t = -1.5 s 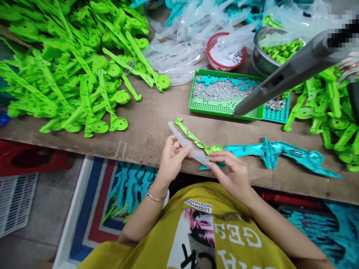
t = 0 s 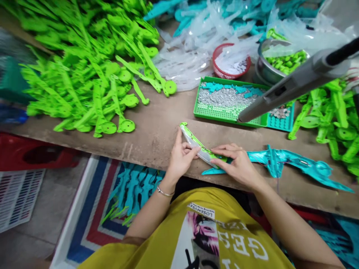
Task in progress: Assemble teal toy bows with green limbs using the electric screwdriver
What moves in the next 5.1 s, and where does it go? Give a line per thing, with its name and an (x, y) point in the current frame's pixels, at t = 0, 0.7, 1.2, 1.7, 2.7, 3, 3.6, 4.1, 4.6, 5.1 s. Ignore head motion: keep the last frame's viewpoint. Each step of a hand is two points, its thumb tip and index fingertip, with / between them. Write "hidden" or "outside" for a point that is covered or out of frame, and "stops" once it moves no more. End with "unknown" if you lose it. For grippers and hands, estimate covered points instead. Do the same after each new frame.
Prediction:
green limb cover half: (155, 72) (155, 72) (155, 72) (155, 76) (194, 136) (193, 137) (194, 139) (205, 150) (191, 137) (207, 155)
left hand: (202, 147)/(179, 128) (200, 147)/(182, 127) (180, 107)/(177, 105) (168, 82)/(162, 85) (183, 129)/(179, 115) (179, 127)/(178, 115) (180, 125)/(177, 114) (183, 125)/(181, 116) (184, 127)/(180, 118) (185, 129)/(178, 123)
right hand: (210, 160)/(209, 152) (209, 159)/(208, 153) (209, 159)/(209, 154) (214, 151)/(212, 146) (199, 148)/(197, 145) (199, 148)/(196, 145) (199, 148)/(197, 145) (192, 139)/(189, 136) (191, 142)/(189, 127) (189, 148)/(190, 146)

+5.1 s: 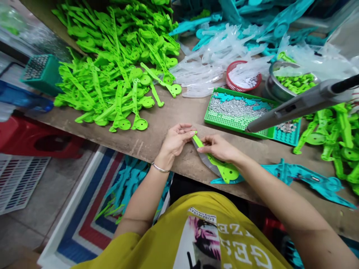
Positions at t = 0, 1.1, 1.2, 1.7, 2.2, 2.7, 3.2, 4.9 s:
translucent plastic blade insert: (204, 158) (202, 151) (202, 151) (206, 152) (208, 149) (206, 146) stops
green limb cover half: (214, 160) (208, 149) (208, 149) (211, 148) (215, 148) (213, 145) stops
grey electric screwdriver: (296, 107) (296, 107) (296, 107) (296, 107) (296, 107) (319, 93) (307, 103) (272, 169)
left hand: (197, 132)/(190, 126) (221, 158)/(213, 154) (220, 157)/(213, 154) (236, 176)/(224, 163) (226, 167)/(217, 158) (225, 178)/(227, 154) (225, 175)/(225, 154) (226, 174)/(228, 155)
right hand: (198, 150)/(199, 149) (217, 153)/(223, 160) (217, 152)/(222, 160) (218, 148)/(217, 153) (248, 132)/(267, 133) (264, 108)/(280, 92) (267, 101)/(274, 100) (225, 170)/(232, 164)

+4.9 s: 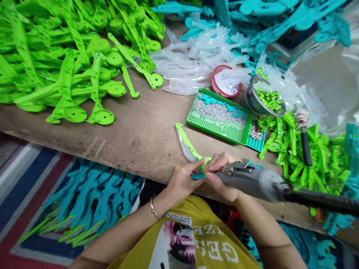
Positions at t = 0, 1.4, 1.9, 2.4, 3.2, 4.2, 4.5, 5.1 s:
translucent plastic blade insert: (186, 149) (186, 149) (186, 149) (186, 149) (186, 149) (187, 145) (188, 145) (148, 142)
teal toy bow body: (251, 167) (251, 167) (251, 167) (251, 167) (251, 167) (250, 166) (252, 166) (223, 162)
green limb cover half: (192, 150) (192, 150) (192, 150) (192, 150) (192, 150) (195, 148) (193, 143) (155, 141)
grey electric screwdriver: (250, 180) (257, 144) (230, 145) (253, 103) (231, 102) (221, 104) (247, 105) (247, 105)
left hand: (204, 179)/(207, 159) (207, 180)/(208, 162) (207, 181)/(208, 169) (207, 184)/(207, 158) (208, 183)/(207, 158) (208, 177)/(207, 157) (215, 170)/(214, 155) (178, 165)/(188, 144)
right hand: (205, 179)/(212, 173) (207, 142)/(212, 134) (190, 150)/(198, 143) (216, 97)/(221, 97) (189, 102)/(196, 97) (198, 109)/(205, 104) (232, 140)/(246, 115) (285, 132)/(288, 129)

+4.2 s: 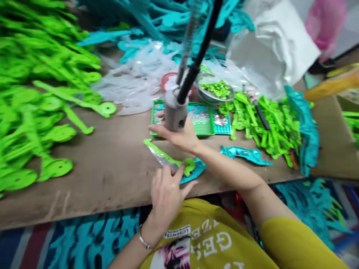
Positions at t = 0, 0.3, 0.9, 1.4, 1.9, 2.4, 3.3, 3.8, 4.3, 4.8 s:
translucent plastic blade insert: (160, 159) (163, 159) (113, 175) (121, 178) (88, 176) (73, 175) stops
teal toy bow body: (225, 152) (242, 152) (208, 160) (210, 160) (180, 166) (177, 167) (168, 172) (169, 167) (172, 170) (172, 170)
green limb cover half: (169, 158) (169, 155) (122, 171) (128, 173) (97, 172) (83, 171) stops
grey electric screwdriver: (176, 111) (195, 102) stops
green limb half with open channel: hidden hidden (237, 121) (242, 138) (232, 154) (230, 153) (223, 159) (220, 153) stops
thin red wire: hidden hidden (185, 193) (185, 193) (185, 193) (185, 193) (185, 193) (185, 193) (177, 204) (213, 182)
left hand: (193, 179)/(185, 162) (198, 170)/(192, 156) (159, 181)/(159, 159) (188, 176)/(183, 154) (155, 172)/(155, 158) (152, 173)/(152, 159) (146, 177)/(148, 162) (148, 171)/(148, 158) (178, 203)/(175, 209) (181, 165)/(176, 171)
right hand: (147, 126)/(157, 117) (192, 139)/(194, 115) (243, 112)/(245, 109) (242, 143)/(238, 135) (221, 164)/(222, 161) (214, 161)/(217, 161) (210, 170)/(212, 174) (242, 141)/(238, 140) (185, 200)/(176, 194) (219, 185)/(215, 187)

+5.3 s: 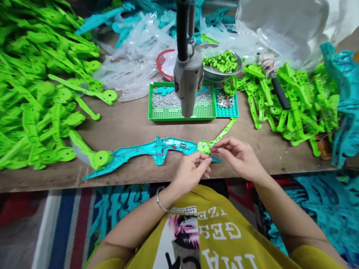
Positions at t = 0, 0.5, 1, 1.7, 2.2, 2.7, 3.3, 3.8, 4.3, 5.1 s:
green limb half with open channel: (220, 136) (220, 136) (220, 143) (223, 146) (221, 146) (215, 152) (225, 143) stops
thin red wire: (212, 152) (223, 149) (219, 140) (226, 149) (224, 148) (221, 151) (227, 150) (228, 146) (232, 145) (233, 141)
left hand: (213, 159)/(211, 163) (221, 151)/(221, 158) (222, 169)/(218, 148) (222, 179)/(220, 158) (221, 180)/(220, 154) (221, 180)/(219, 155) (219, 162)/(221, 150) (216, 163)/(218, 153) (214, 163)/(217, 158) (215, 163)/(219, 159)
right hand: (217, 151)/(214, 148) (225, 150)/(218, 151) (218, 144)/(216, 139) (216, 150)/(215, 151) (217, 150)/(215, 152) (222, 152)/(218, 154) (228, 152)/(224, 154) (228, 147)/(227, 147) (233, 148)/(230, 149) (234, 144)/(231, 142)

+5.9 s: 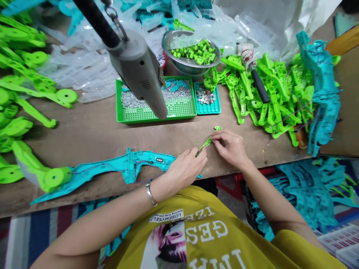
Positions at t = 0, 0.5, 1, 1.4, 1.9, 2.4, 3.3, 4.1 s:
green limb half with open channel: (207, 143) (207, 142) (206, 142) (207, 142) (206, 143) (205, 146) (196, 154) (193, 156)
thin red wire: (210, 140) (210, 140) (209, 140) (210, 140) (210, 140) (207, 142) (196, 153) (191, 154)
left hand: (198, 165)/(203, 159) (198, 164)/(203, 159) (199, 164)/(202, 159) (199, 164)/(202, 159) (198, 164)/(203, 159) (191, 164)/(200, 150) (192, 165)/(194, 161) (186, 161)/(186, 166)
right hand: (215, 140)/(210, 141) (214, 141)/(211, 139) (213, 140)/(211, 140) (213, 140)/(215, 137) (214, 144)/(210, 142) (213, 143)/(208, 141) (197, 152)/(196, 153) (197, 151)/(190, 155)

